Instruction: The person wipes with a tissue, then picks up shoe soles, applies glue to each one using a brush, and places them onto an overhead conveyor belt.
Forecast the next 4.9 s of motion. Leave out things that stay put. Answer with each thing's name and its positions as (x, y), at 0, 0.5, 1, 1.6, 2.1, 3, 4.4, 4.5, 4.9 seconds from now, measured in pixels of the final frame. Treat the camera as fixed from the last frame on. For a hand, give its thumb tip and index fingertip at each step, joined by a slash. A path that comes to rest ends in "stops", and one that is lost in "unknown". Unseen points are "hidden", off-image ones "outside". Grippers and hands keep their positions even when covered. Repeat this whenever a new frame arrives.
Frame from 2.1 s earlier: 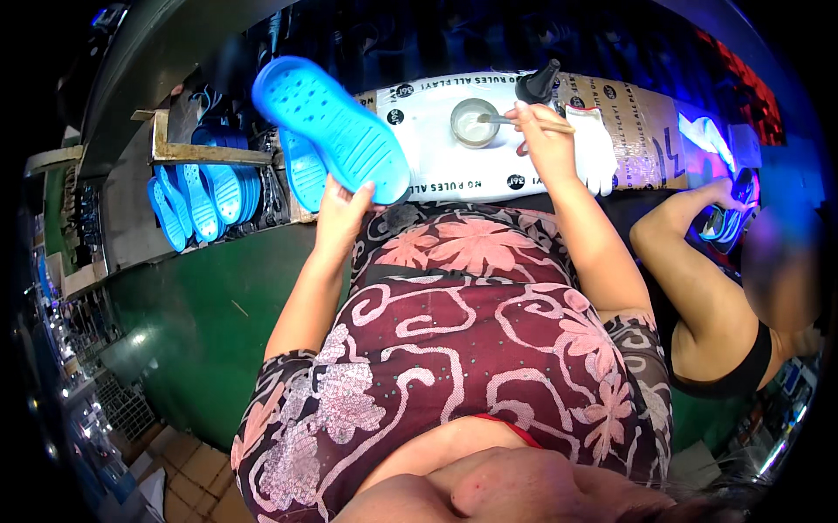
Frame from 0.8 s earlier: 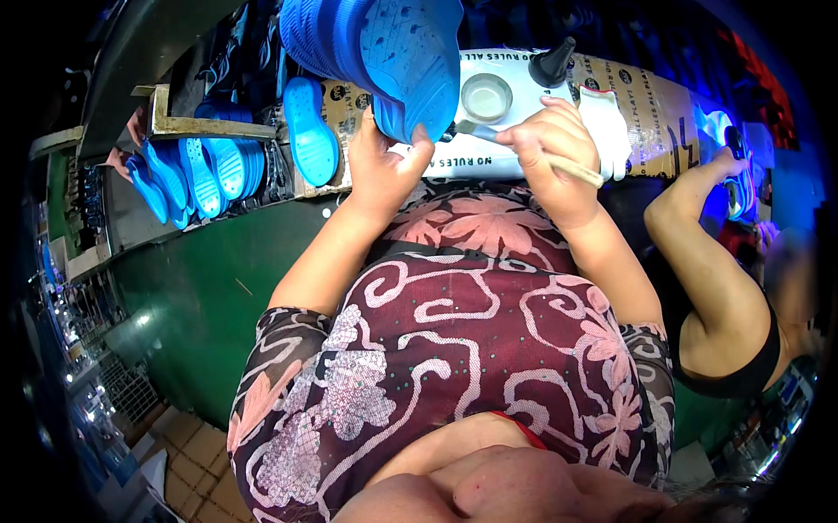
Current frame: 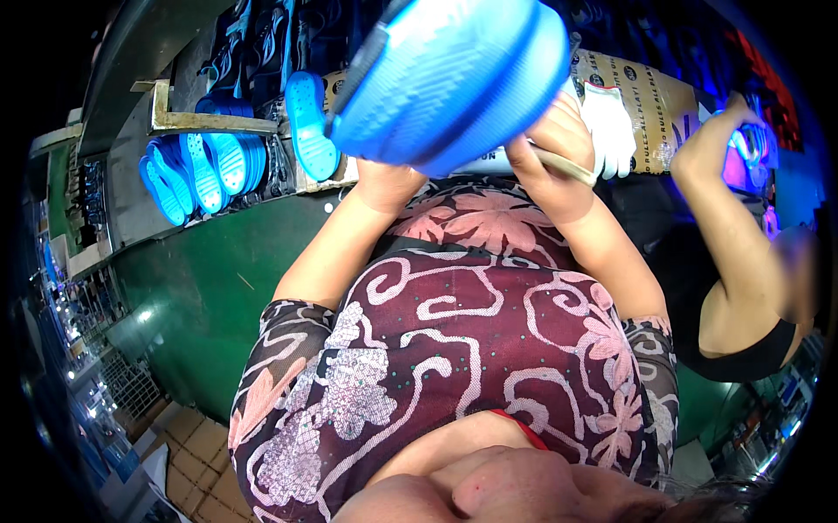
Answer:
wooden-handled glue brush: (545, 157) (567, 146) (602, 168) (547, 142) (557, 135) (507, 147) (499, 154) (513, 157) (539, 141)
blue shoe sole: (445, 78) outside hidden hidden hidden hidden hidden hidden hidden
blue shoe sole: (310, 127) (310, 127) (310, 127) (310, 127) (237, 127) (347, 41) (317, 59) (314, 63) (306, 43)
left hand: (441, 123)/(432, 92) (402, 119)/(369, 54) unknown
right hand: (501, 132)/(510, 140) (573, 134)/(567, 150) (605, 146)/(589, 156) (555, 120)/(534, 133) (548, 106)/(528, 125) (490, 125)/(494, 140) (479, 133)/(486, 145) (485, 134)/(489, 146) (526, 116)/(519, 135)

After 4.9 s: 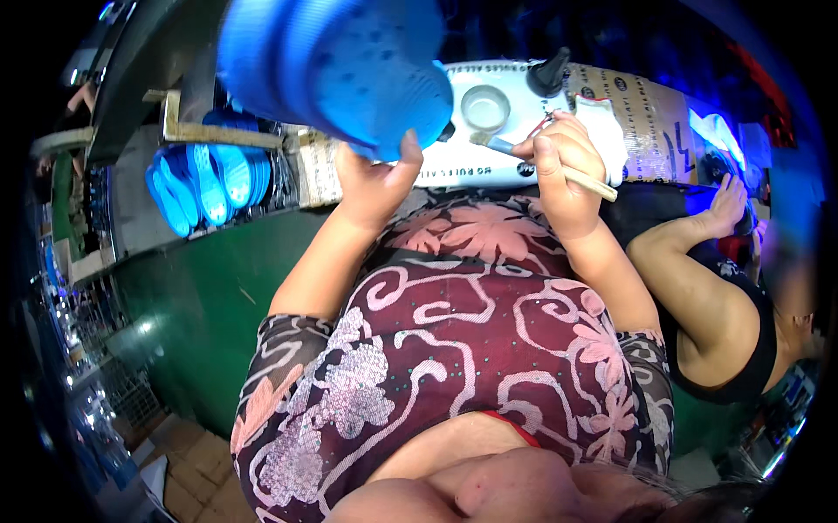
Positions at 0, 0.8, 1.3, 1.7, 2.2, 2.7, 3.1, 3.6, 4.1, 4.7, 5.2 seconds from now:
wooden-handled glue brush: (541, 162) (590, 192) (524, 146) (275, 156) (259, 172) (327, 197) (376, 140) (516, 124) (495, 113) (475, 164) (466, 169)
blue shoe sole: (234, 173) (234, 173) (234, 173) (234, 173) (231, 161) (293, 199) (325, 148) (331, 149) (332, 153) (329, 80) (332, 84)
blue shoe sole: (206, 183) (206, 183) (206, 183) (206, 183) (205, 184) (270, 241) (282, 168) (264, 155) stops
right hand: (530, 141)/(524, 156) (598, 173)/(577, 182) (541, 119)/(514, 141) (286, 155)/(271, 156) (241, 193)/(270, 155) (317, 216)/(328, 184) (377, 148)/(379, 144) (528, 102)/(507, 114) (481, 101)/(486, 108) (471, 145)/(467, 150) (453, 155)/(456, 162)

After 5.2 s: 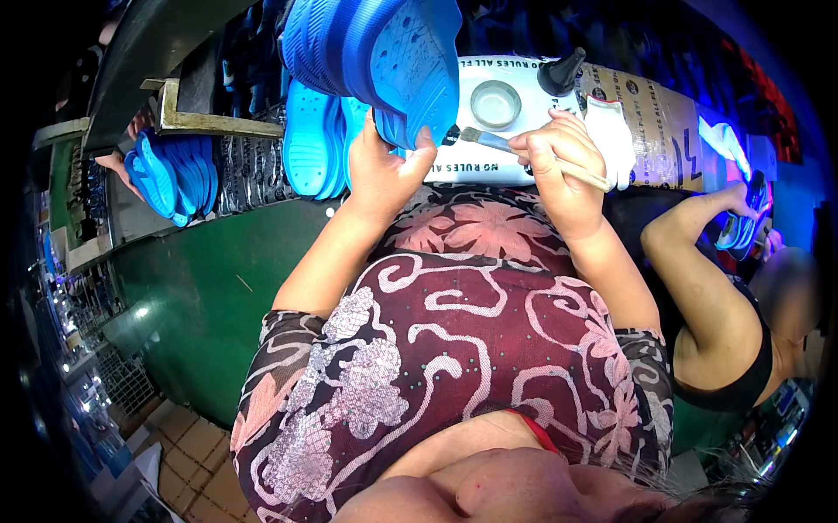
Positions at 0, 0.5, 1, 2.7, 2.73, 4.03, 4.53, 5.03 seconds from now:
wooden-handled glue brush: (532, 157) (515, 161) (526, 173) (518, 143) (515, 140) (470, 133) (472, 137) (451, 146)
blue shoe sole: (390, 63) (382, 67) (365, 94) hidden hidden hidden hidden hidden
blue shoe sole: (306, 136) (306, 136) (306, 136) (258, 153) (258, 155) (296, 59) (299, 63) (292, 69)
left hand: (426, 132)/(402, 99) (424, 130)/(401, 97) (426, 132)/(419, 107) (262, 166)/(235, 154) (263, 176)/(236, 163) (347, 125)/(314, 89) (348, 127)/(315, 89) (354, 126)/(319, 93)
right hand: (522, 143)/(520, 150) (504, 152)/(506, 154) (510, 156)/(508, 163) (530, 120)/(509, 131) (526, 116)/(507, 128) (455, 116)/(460, 133) (451, 123)/(457, 133) (431, 134)/(440, 142)

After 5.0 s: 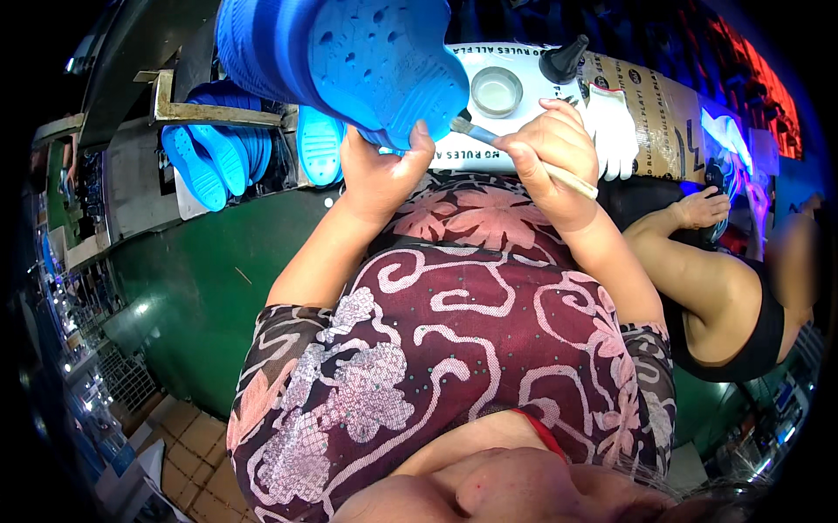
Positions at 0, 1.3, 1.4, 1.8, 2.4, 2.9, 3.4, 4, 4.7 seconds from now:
wooden-handled glue brush: (524, 157) (568, 155) (594, 155) (630, 191) (587, 168) (573, 112) (511, 87) (526, 84) (488, 132)
blue shoe sole: (367, 63) (381, 51) (376, 31) (665, 50) hidden hidden hidden hidden hidden
blue shoe sole: (405, 146) (405, 146) (405, 146) (405, 146) (405, 146) (405, 146) (295, 90) (253, 75) (313, 41)
left hand: (422, 126)/(391, 90) (425, 108)/(387, 64) (421, 98)/(385, 54) (641, 102)/(638, 36) (478, 24)/(479, 9) (325, 158)/(314, 150) (321, 153)/(308, 143) (341, 140)/(346, 125) (395, 113)/(378, 82)
right hand: (510, 146)/(511, 151) (565, 136)/(555, 144) (593, 137)/(577, 146) (623, 162)/(601, 168) (598, 148)/(574, 154) (574, 93)/(559, 105) (496, 78)/(501, 85) (521, 65)/(511, 76) (479, 115)/(478, 126)

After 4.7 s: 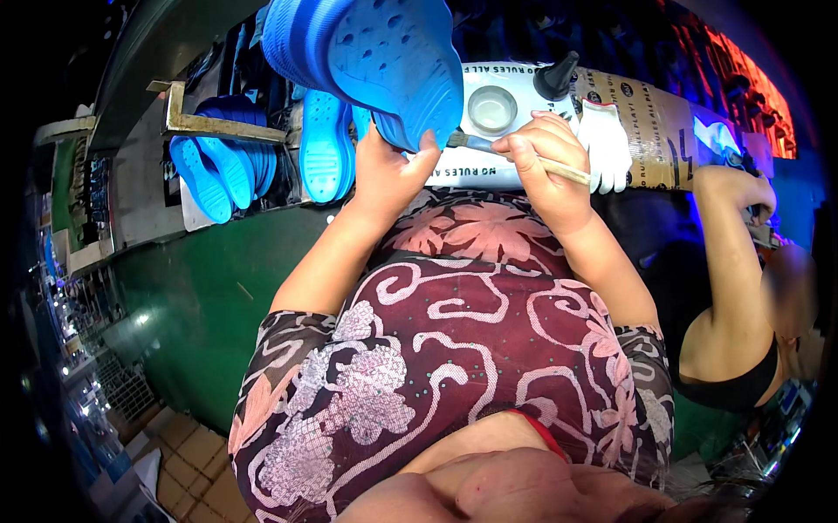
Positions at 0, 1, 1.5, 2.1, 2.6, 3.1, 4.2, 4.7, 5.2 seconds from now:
wooden-handled glue brush: (519, 156) (526, 159) (555, 171) (579, 173) (591, 174) (532, 144) (518, 151) (502, 161) (501, 160)
blue shoe sole: (382, 65) (379, 76) (426, 125) (615, 87) hidden hidden hidden hidden hidden
blue shoe sole: (323, 144) (323, 144) (323, 144) (323, 144) (323, 144) (307, 145) (378, 72) (381, 83) (377, 84)
left hand: (429, 135)/(414, 105) (434, 139)/(424, 115) (439, 136)/(433, 97) (592, 169)/(615, 109) outside (301, 171)/(289, 165) (410, 137)/(397, 109) (409, 140)/(402, 113) (415, 136)/(404, 111)
right hand: (512, 140)/(509, 150) (511, 148)/(515, 155) (513, 145)/(520, 153) (592, 161)/(574, 169) (603, 156)/(579, 163) (533, 125)/(515, 139) (501, 135)/(504, 148) (486, 149)/(490, 154) (485, 148)/(492, 154)

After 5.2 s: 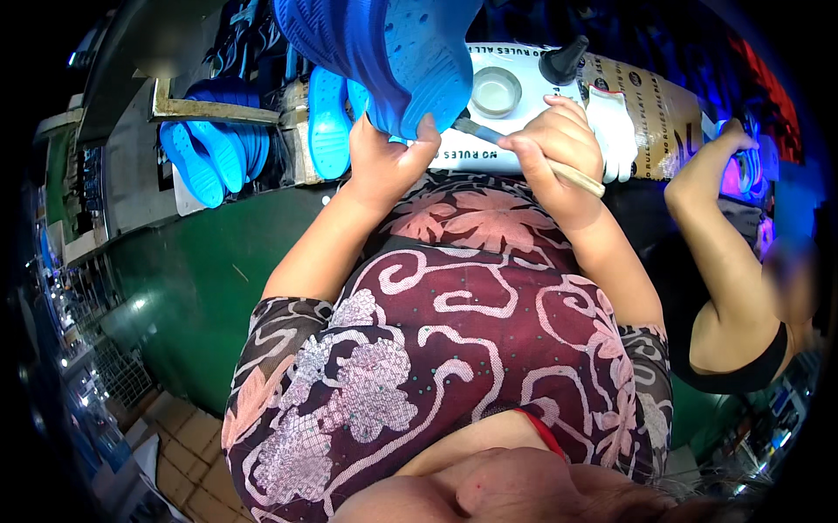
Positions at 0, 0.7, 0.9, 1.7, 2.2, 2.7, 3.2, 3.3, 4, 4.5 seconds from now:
wooden-handled glue brush: (528, 154) (558, 139) (632, 161) (599, 166) (607, 127) (496, 80) (518, 81) (519, 81) (506, 110) (496, 105)
blue shoe sole: (397, 59) (375, 56) outside hidden hidden hidden hidden hidden hidden hidden
blue shoe sole: (357, 99) (357, 99) (357, 99) (357, 99) (357, 99) (319, 91) (236, 9) (235, 1) outside (306, 9)
left hand: (430, 121)/(419, 92) (421, 106)/(409, 78) (400, 83)/(371, 34) unknown
right hand: (512, 139)/(518, 146) (572, 113)/(550, 127) (630, 126)/(590, 134) (617, 150)/(587, 155) (608, 99)/(580, 114) (484, 74)/(491, 75) (512, 60)/(506, 75) (511, 62)/(505, 76) (504, 82)/(493, 100) (475, 84)/(483, 99)

